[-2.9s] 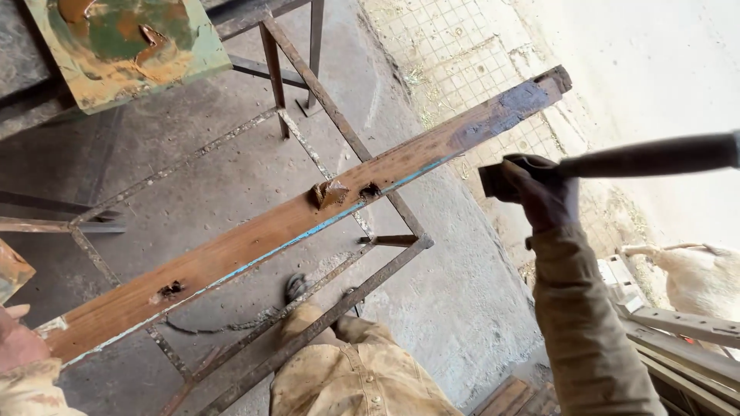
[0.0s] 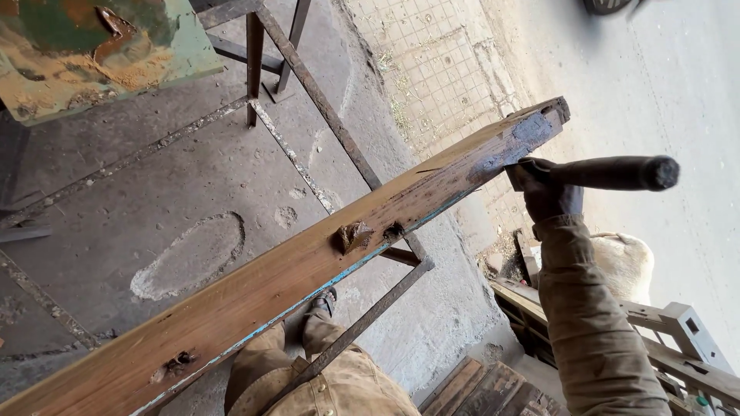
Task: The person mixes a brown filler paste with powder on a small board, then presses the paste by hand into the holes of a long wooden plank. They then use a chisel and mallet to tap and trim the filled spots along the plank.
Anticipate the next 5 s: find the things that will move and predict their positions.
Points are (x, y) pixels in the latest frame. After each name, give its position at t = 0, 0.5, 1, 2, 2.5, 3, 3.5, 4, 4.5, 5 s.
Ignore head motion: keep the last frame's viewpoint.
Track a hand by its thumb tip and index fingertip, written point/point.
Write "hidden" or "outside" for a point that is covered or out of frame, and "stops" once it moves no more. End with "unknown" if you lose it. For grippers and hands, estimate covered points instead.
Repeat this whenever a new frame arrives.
wide chisel with dark wooden handle: (578, 173) (561, 182) (516, 217) (555, 145) (492, 180) (500, 165) (528, 150) (556, 154) (541, 156) (487, 179)
paste-stained flat metal scraper: hidden hidden (15, 310) (10, 295) outside (7, 304) (3, 302) (6, 299) (7, 300) (1, 301)
right hand: (519, 168)/(521, 160) (506, 177)/(508, 172) (480, 198)/(486, 188) (479, 178)/(483, 188) (464, 190)/(466, 191) (479, 176)/(480, 177) (491, 170)/(493, 173) (474, 195)/(475, 181) (481, 182)/(483, 179) (468, 180)/(472, 187)

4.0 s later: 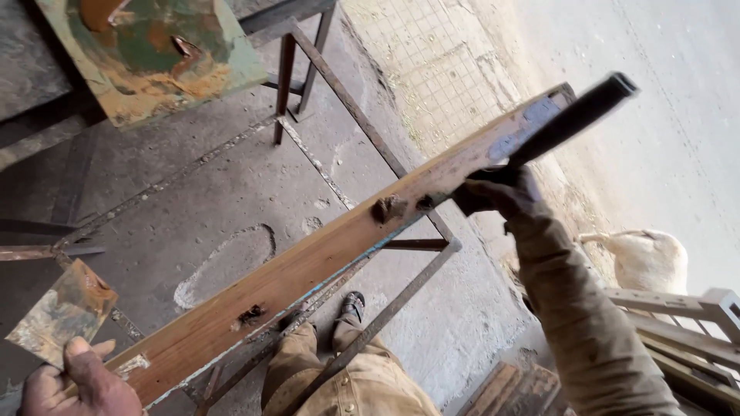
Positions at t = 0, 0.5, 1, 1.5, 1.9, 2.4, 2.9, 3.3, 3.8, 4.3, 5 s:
wide chisel with dark wooden handle: (543, 140) (530, 144) (481, 171) (509, 131) (486, 163) (577, 244) (553, 241) (527, 249) (554, 235) (565, 208) (483, 181)
paste-stained flat metal scraper: (62, 314) (65, 314) (60, 315) (60, 318) (59, 300) (74, 316) (74, 315) (85, 313) (77, 311) (74, 315) (82, 323)
left hand: (74, 353)/(98, 368) (75, 345)/(101, 378) (69, 349)/(94, 375) (73, 360)/(97, 377) (78, 361)/(99, 376) (83, 353)/(99, 365) (78, 348)/(85, 363) (87, 336)/(103, 360) (80, 343)/(96, 367) (85, 357)/(106, 376) (95, 352)/(119, 376)
right hand: (472, 187)/(472, 175) (477, 175)/(479, 172) (465, 174)/(469, 180) (454, 180)/(460, 194) (463, 191)/(462, 198) (525, 186)/(527, 176) (511, 184)/(518, 175) (499, 187)/(493, 186) (494, 189)/(494, 181) (509, 184)/(502, 176) (445, 205)/(456, 214)

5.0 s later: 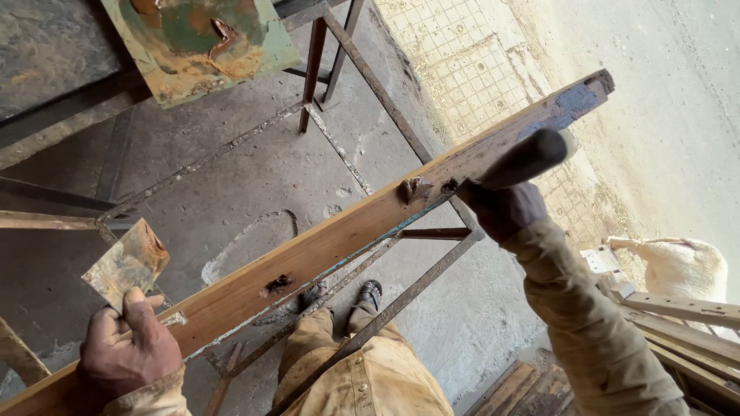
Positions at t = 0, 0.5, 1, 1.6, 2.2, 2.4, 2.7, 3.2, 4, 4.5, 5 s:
wide chisel with dark wooden handle: (506, 171) (513, 171) (419, 247) (454, 190) (501, 150) (430, 217) (491, 165) (467, 171) (393, 205) (320, 262) (596, 181)
paste-stained flat metal scraper: (126, 266) (117, 263) (57, 287) (41, 300) (43, 296) (64, 285) (59, 292) (59, 294) (51, 296) (52, 305) (50, 308)
left hand: (136, 293)/(153, 319) (130, 297)/(147, 313) (67, 334)/(90, 353) (61, 349)/(86, 357) (63, 339)/(89, 350) (77, 328)/(95, 341) (65, 327)/(92, 348) (70, 326)/(95, 341) (66, 330)/(92, 341) (67, 340)/(90, 350) (63, 343)/(89, 357)
right hand: (466, 192)/(477, 202) (462, 199)/(453, 191) (422, 235)/(420, 228) (410, 226)/(406, 224) (431, 213)/(431, 219) (410, 235)/(414, 245) (434, 216)/(439, 231) (423, 227)/(428, 237) (370, 264)/(374, 264) (345, 283)/(346, 280) (512, 195)/(511, 188)

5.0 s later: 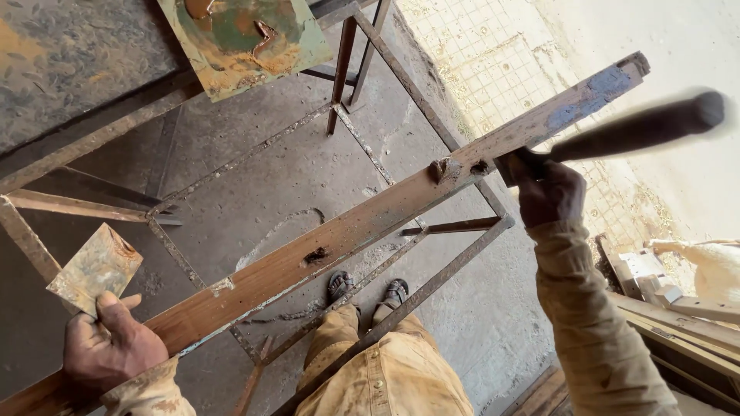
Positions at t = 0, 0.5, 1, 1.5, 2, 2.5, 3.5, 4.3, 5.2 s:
wide chisel with dark wooden handle: (601, 141) (545, 237) (524, 242) (519, 249) (508, 263) (461, 288) (559, 250) (464, 283) (495, 254)
paste-stained flat metal scraper: (96, 270) (101, 269) (106, 265) (108, 265) (104, 265) (105, 262) (92, 260) (92, 281) (35, 316)
left hand: (107, 301)/(129, 317) (109, 300)/(137, 323) (118, 298)/(141, 321) (118, 297)/(141, 320) (117, 297)/(137, 323) (114, 299)/(138, 315) (109, 298)/(132, 321) (102, 302)/(124, 314) (30, 340)/(57, 353)
right hand: (518, 161)/(518, 156) (498, 186)/(503, 175) (483, 191)/(487, 183) (484, 190)/(486, 182) (468, 203)/(474, 195) (453, 218)/(439, 204) (492, 206)/(492, 195) (414, 254)/(406, 240) (443, 214)/(450, 199)

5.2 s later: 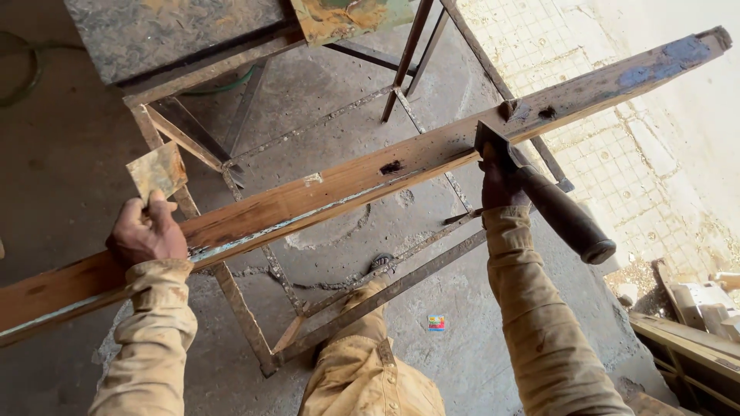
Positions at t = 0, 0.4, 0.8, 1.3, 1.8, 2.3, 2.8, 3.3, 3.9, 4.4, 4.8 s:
wide chisel with dark wooden handle: (535, 187) (548, 187) (550, 185) (524, 202) (529, 190) (519, 208) (527, 202) (525, 210) (519, 219) (585, 124) (511, 93)
paste-stained flat metal scraper: (157, 172) (166, 165) (167, 165) (175, 168) stops
left hand: (152, 189)/(164, 211) (163, 184)/(168, 210) (165, 186)/(172, 211) (174, 188)/(177, 211) (175, 192)/(179, 213) stops
right hand: (489, 149)/(495, 139) (494, 143)/(495, 137) (495, 145)/(497, 138) (496, 148)/(495, 139) (468, 150)/(466, 146) (474, 158)/(477, 151) (478, 150)/(481, 141) (458, 165)/(452, 157) (467, 169)/(467, 167) (505, 161)/(504, 157) (458, 140)/(461, 149)

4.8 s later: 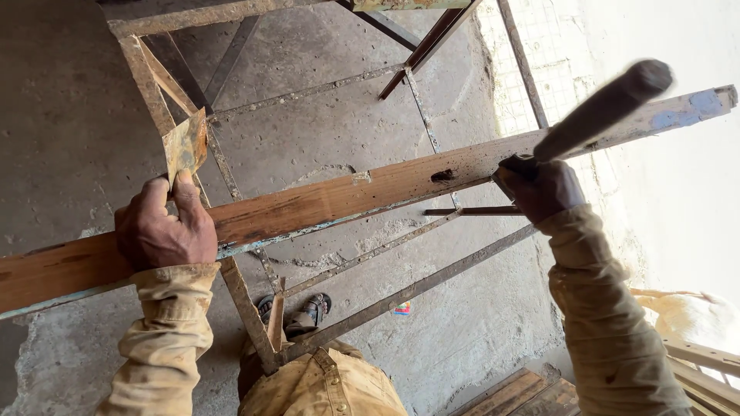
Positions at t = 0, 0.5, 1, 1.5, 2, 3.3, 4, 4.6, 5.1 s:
wide chisel with dark wooden handle: (569, 133) (495, 143) (499, 149) (408, 172) (431, 165) (384, 179) (517, 144) (434, 145) (401, 164)
paste-stained flat metal scraper: (186, 146) (185, 144) (187, 144) (187, 145) (188, 144) (189, 141) (196, 144) (200, 139) (202, 139)
left hand: (185, 179)/(186, 199) (185, 180)/(185, 194) (190, 176)/(188, 194) (188, 178)/(186, 190) (188, 174)/(186, 189) (191, 170)/(190, 183) (194, 167)/(192, 185) (201, 167)/(198, 186) (206, 169)/(203, 181)
right hand: (502, 169)/(499, 176) (459, 178)/(464, 180) (463, 181)/(467, 187) (418, 196)/(428, 217) (412, 195)/(418, 210) (387, 206)/(405, 230) (434, 190)/(434, 194) (410, 196)/(413, 201) (383, 208)/(387, 225)

